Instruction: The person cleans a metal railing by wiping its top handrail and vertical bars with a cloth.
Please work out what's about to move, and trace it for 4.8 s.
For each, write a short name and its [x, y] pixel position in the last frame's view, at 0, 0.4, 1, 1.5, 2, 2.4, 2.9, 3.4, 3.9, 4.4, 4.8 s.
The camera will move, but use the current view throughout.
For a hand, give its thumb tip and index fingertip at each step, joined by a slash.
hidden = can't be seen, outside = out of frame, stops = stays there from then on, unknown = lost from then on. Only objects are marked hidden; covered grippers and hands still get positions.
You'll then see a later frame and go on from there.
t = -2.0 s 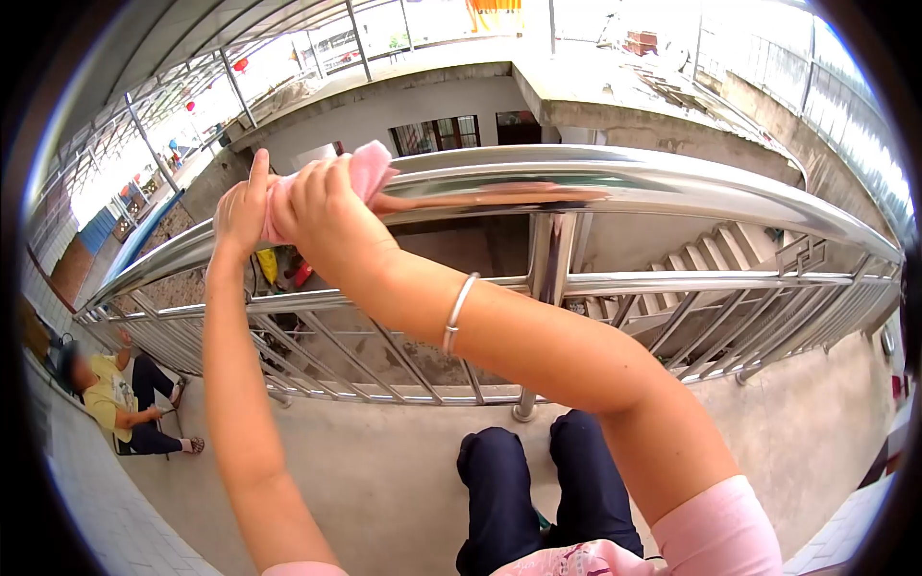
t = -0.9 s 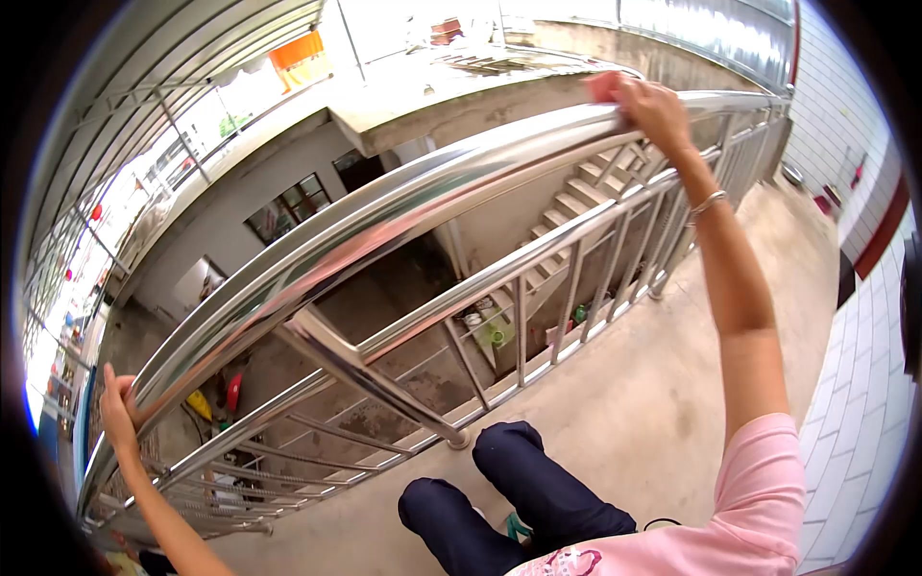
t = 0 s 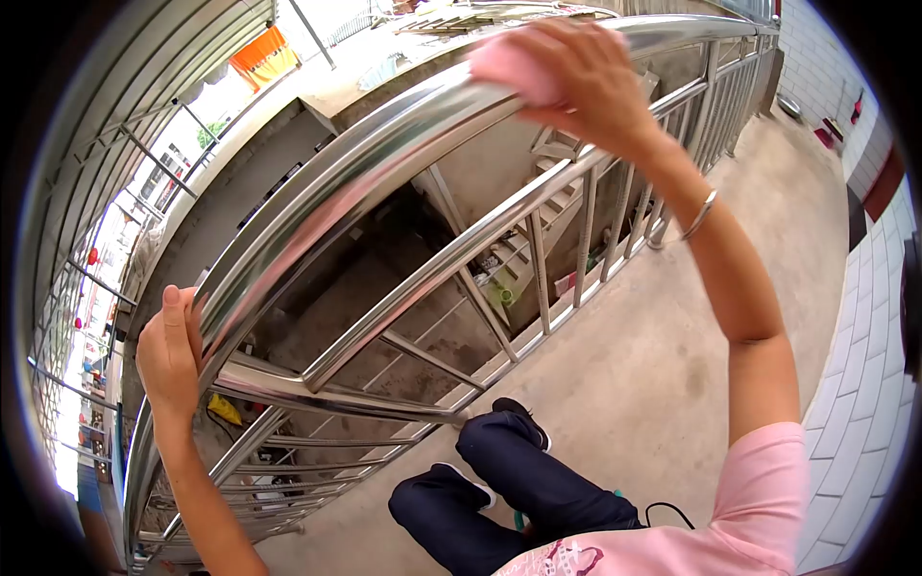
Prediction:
pink cloth: [519, 63] [580, 44] [422, 284] [407, 286] [353, 351] [487, 226] [475, 277] [501, 354] [495, 347] [455, 328] [425, 367]
left hand: [165, 284]/[199, 307] [168, 284]/[193, 334] [176, 286]/[191, 334] [184, 291]/[189, 311] [196, 307]/[189, 288] [178, 297]/[181, 276] [175, 308]/[174, 278] [183, 315]/[171, 277] [181, 303]/[185, 317] [173, 312]/[187, 345] [175, 303]/[200, 350]
right hand: [519, 113]/[509, 35] [567, 87]/[568, 14] [460, 280]/[412, 266] [402, 308]/[376, 299] [399, 379]/[352, 349] [500, 237]/[479, 216] [459, 294]/[465, 278] [493, 351]/[489, 347] [498, 348]/[492, 343] [447, 326]/[452, 292] [433, 367]/[427, 356]

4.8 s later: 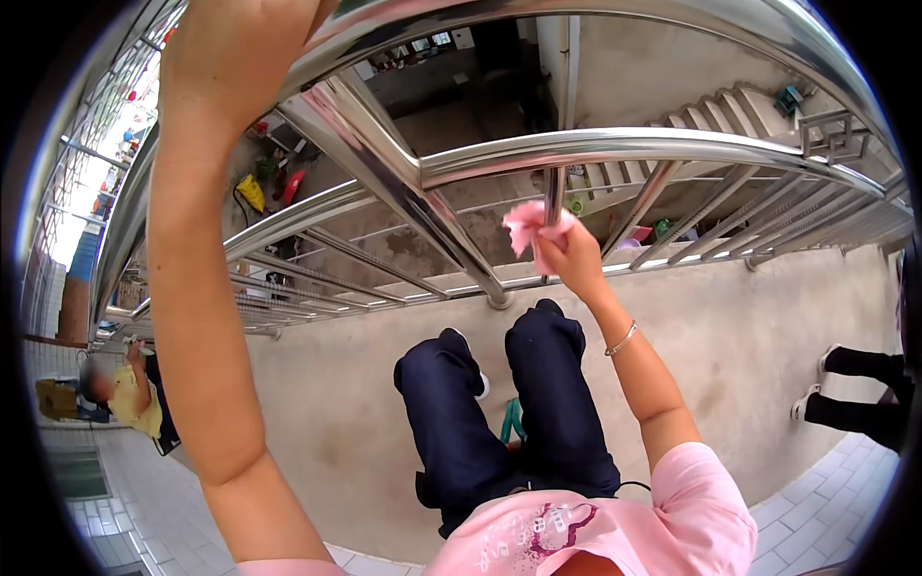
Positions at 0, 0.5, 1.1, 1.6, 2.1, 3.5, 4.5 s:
pink cloth: [536, 230] [533, 276] [540, 260] [429, 228] [474, 243] [411, 243] [413, 258]
left hand: outside/[319, 22] outside/[320, 23] outside/[322, 2] [197, 176]/[221, 161] [405, 391]/[401, 372] [379, 391]/[374, 373] [374, 394]/[370, 377]
right hand: [545, 235]/[545, 220] [547, 276]/[536, 270] [542, 263]/[543, 252] [426, 227]/[440, 195] [454, 262]/[469, 236] [416, 230]/[389, 207] [387, 210]/[408, 188]

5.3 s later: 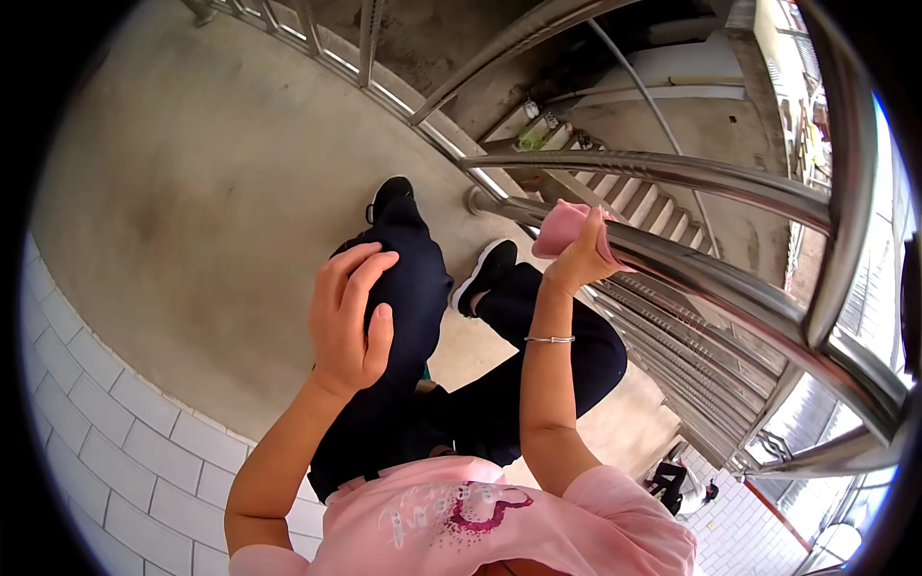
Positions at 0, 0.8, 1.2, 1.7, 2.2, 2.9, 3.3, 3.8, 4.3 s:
pink cloth: [568, 232] [493, 215] [557, 244] [644, 304] [777, 419] [756, 386] [753, 399] [766, 405] [771, 394]
left hand: [385, 302]/[390, 258] [354, 291]/[355, 243] [351, 312]/[355, 266] [408, 335]/[414, 295] [462, 352]/[472, 315] [468, 332]/[471, 291] [480, 339]/[489, 300] [504, 363]/[498, 313] [481, 348]/[489, 309]
right hand: [594, 208]/[608, 209] [501, 203]/[516, 194] [591, 240]/[609, 217] [690, 305]/[686, 304] [831, 437]/[820, 415] [763, 376]/[766, 380] [769, 398]/[771, 397] [780, 405]/[775, 403] [784, 390]/[785, 391]

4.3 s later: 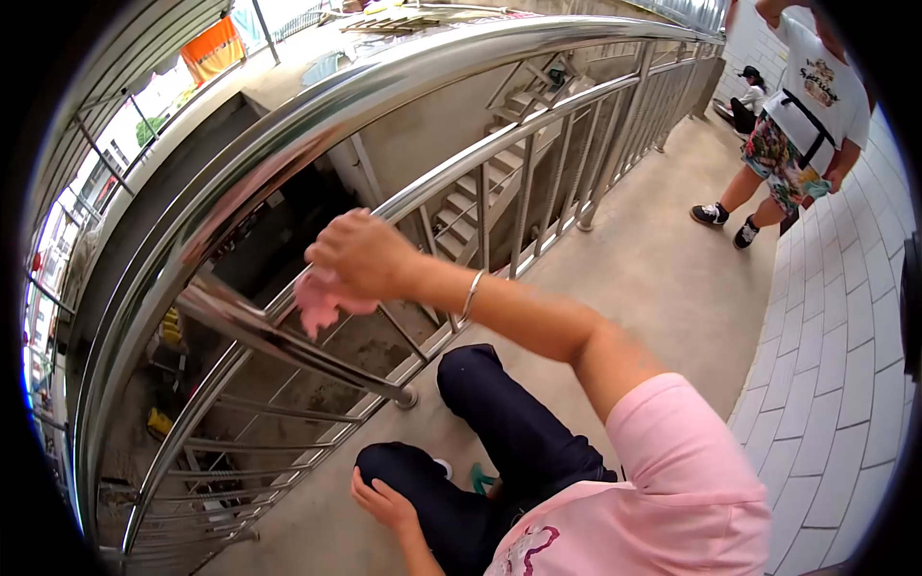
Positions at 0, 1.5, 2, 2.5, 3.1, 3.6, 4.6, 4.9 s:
pink cloth: [326, 298] [110, 275] [347, 104] [216, 303] [211, 482] [121, 380] [160, 462] [202, 404]
left hand: [373, 480]/[356, 470] [83, 327]/[102, 347] [84, 341]/[108, 362] [220, 419]/[170, 384] [139, 462]/[146, 426] [73, 333]/[77, 338] [145, 445]/[158, 444] [228, 343]/[232, 345]
right hand: [320, 280]/[330, 264] [128, 284]/[135, 276] [247, 101]/[288, 108] [194, 352]/[196, 320] [214, 464]/[197, 427] [154, 194]/[179, 166] [147, 215]/[198, 199] [193, 203]/[194, 192]

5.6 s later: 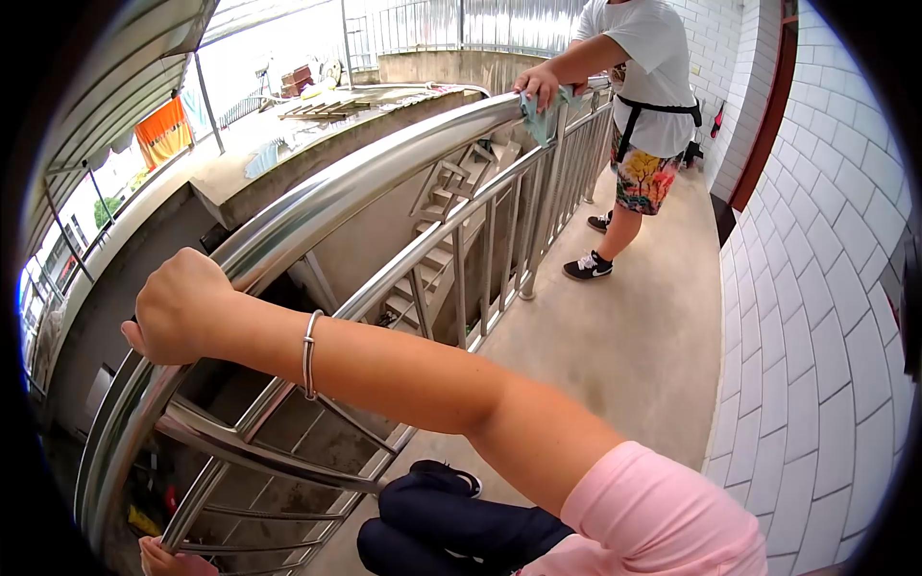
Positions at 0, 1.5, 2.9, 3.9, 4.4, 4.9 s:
pink cloth: [187, 564] [408, 480] [347, 297] [387, 258] stops
left hand: [144, 536]/[150, 543] [379, 494]/[397, 479] [397, 533]/[385, 525] stops
right hand: [137, 333]/[181, 333] [411, 502]/[399, 481] [341, 295]/[351, 292] [382, 253]/[388, 258] [382, 249]/[393, 254] [383, 248]/[396, 254]

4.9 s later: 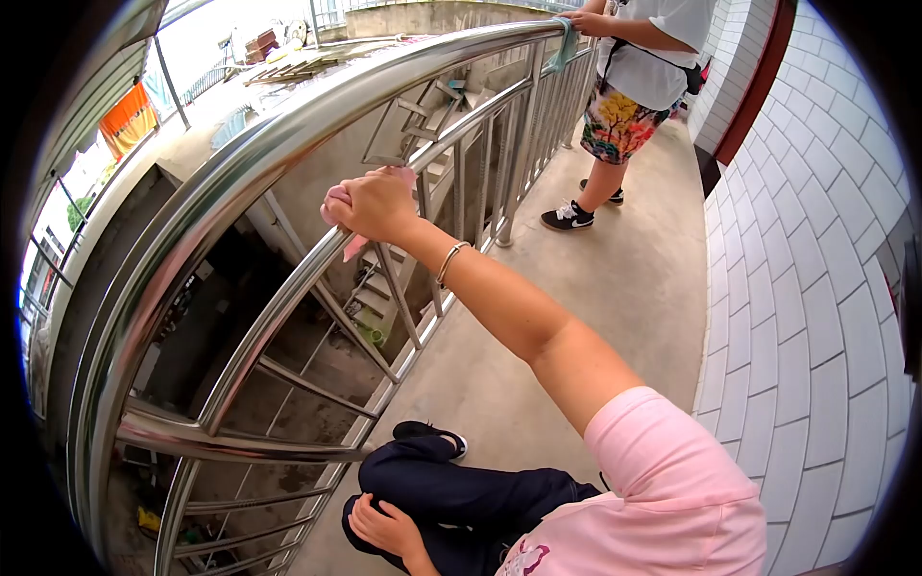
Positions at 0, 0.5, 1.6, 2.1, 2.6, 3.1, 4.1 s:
pink cloth: [346, 210] [314, 237] [283, 290] [353, 220] [271, 322] [244, 346] [327, 239]
right hand: [333, 203]/[349, 208] [294, 252]/[314, 258] [277, 287]/[290, 275] [333, 205]/[346, 216] [210, 364]/[230, 357] [201, 409]/[217, 390] [321, 221]/[339, 218]

